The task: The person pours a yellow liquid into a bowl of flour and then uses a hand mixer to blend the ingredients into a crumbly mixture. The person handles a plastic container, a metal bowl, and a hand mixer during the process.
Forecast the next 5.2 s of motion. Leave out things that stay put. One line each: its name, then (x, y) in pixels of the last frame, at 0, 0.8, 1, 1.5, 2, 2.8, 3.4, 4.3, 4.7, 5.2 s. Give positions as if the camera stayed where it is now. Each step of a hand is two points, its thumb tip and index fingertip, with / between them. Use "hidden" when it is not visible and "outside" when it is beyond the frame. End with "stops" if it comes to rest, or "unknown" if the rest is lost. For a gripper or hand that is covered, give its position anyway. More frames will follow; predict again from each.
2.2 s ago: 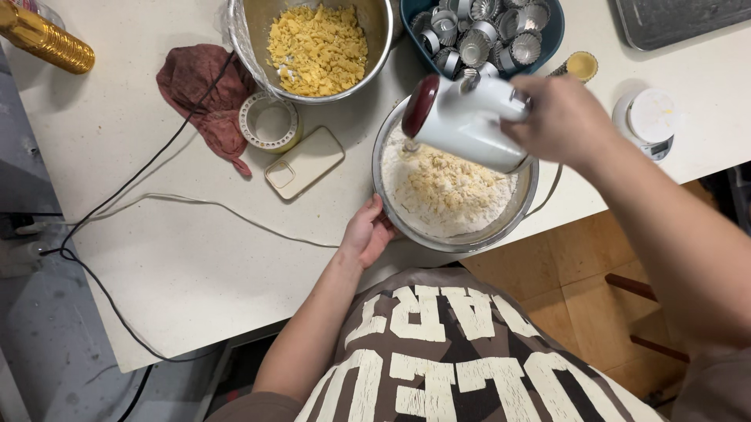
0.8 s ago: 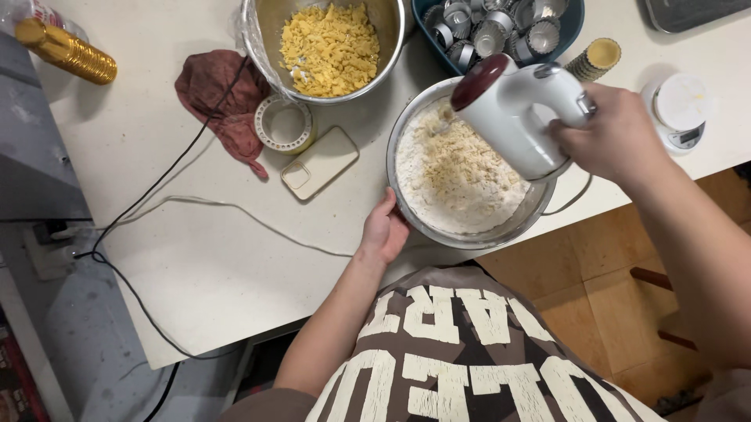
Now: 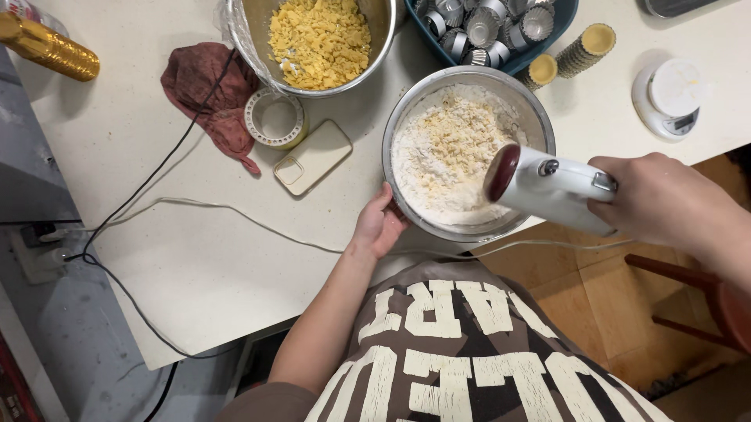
white and maroon hand mixer: (549, 190) (513, 194) (468, 181) (451, 142) (519, 183) (503, 189) (509, 163) (514, 172) (528, 166) (535, 179)
left hand: (385, 183)/(406, 179) (372, 182)/(393, 176) (373, 182)/(394, 175) (375, 179)/(396, 176) (372, 181)/(392, 174) (377, 181)/(398, 175) (311, 210)/(290, 201) (345, 239)/(323, 211) (281, 212)/(302, 204) (322, 180)/(339, 198)
right hand: (581, 212)/(583, 203) (549, 202)/(539, 188) (508, 193)/(503, 184) (492, 158)/(489, 142) (543, 192)/(549, 179) (539, 194)/(539, 178) (537, 166)/(538, 146) (544, 183)/(553, 176) (555, 179)/(564, 172) (566, 189)/(570, 173)

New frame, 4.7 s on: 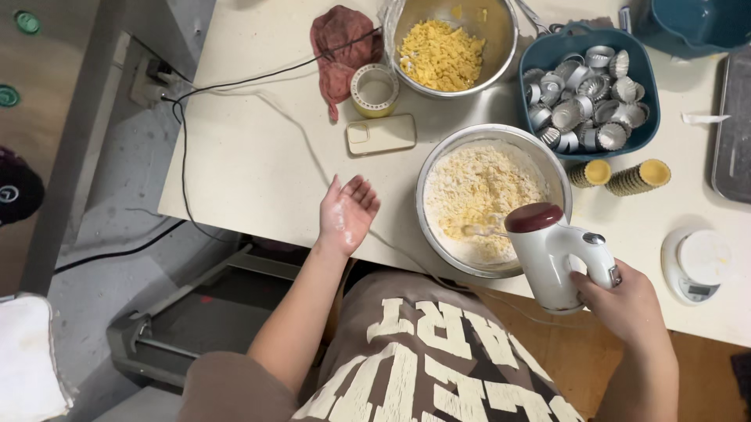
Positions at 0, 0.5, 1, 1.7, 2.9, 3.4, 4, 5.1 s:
white and maroon hand mixer: (556, 256) (558, 267) (514, 200) (570, 277) (575, 263) (506, 215) (485, 197) (511, 210)
left hand: (337, 180)/(357, 184) (382, 176)/(386, 198) (412, 188)/(423, 198) (400, 176)/(419, 185) stops
right hand: (576, 277)/(585, 277) (582, 287)/(591, 277) (532, 222)/(545, 209) (604, 298)/(610, 295) (601, 286)/(611, 285) (529, 232)/(531, 221) (505, 215)/(508, 210) (524, 231)/(525, 224)

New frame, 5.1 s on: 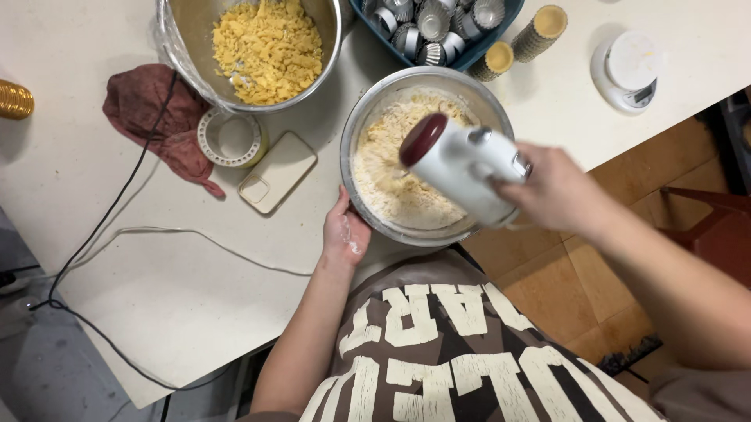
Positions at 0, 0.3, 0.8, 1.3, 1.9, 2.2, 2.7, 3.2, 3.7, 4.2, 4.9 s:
white and maroon hand mixer: (465, 166) (507, 208) (548, 203) (498, 201) (526, 189) (489, 147) (509, 163) (523, 142) (489, 114) (539, 96) (454, 93)
left hand: (342, 185)/(363, 176) (341, 185)/(361, 176) (343, 184)/(362, 176) (340, 186)/(360, 177) (342, 185)/(358, 176) (344, 185)/(364, 178) (344, 187)/(365, 180) (343, 188)/(365, 182) (349, 189)/(375, 186) (344, 191)/(368, 184) (349, 190)/(377, 188)
right hand: (489, 184)/(485, 172) (547, 232)/(549, 226) (591, 225)/(597, 219) (521, 207)/(518, 193) (548, 193)/(547, 185) (517, 161)/(530, 147) (532, 168)/(534, 152) (553, 154)/(567, 147) (518, 124)/(526, 111) (581, 96)/(590, 79) (492, 95)/(491, 68)

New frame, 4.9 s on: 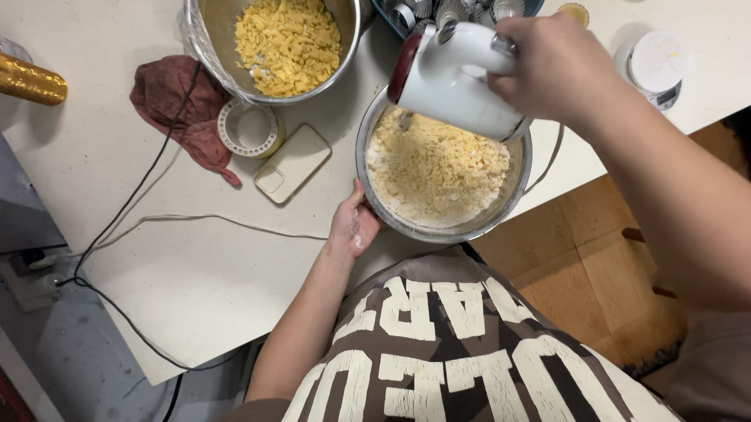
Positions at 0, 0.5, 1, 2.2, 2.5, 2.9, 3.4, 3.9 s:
white and maroon hand mixer: (460, 82) (552, 77) (509, 162) (494, 182) (546, 159) (503, 168) (502, 197) (484, 195)
right hand: (498, 83)/(498, 56) (600, 78)/(605, 56) (545, 158)/(538, 140) (518, 186)/(518, 176) (593, 176)/(601, 162) (536, 174)/(541, 166) (528, 210)/(528, 195) (516, 221)/(516, 203)

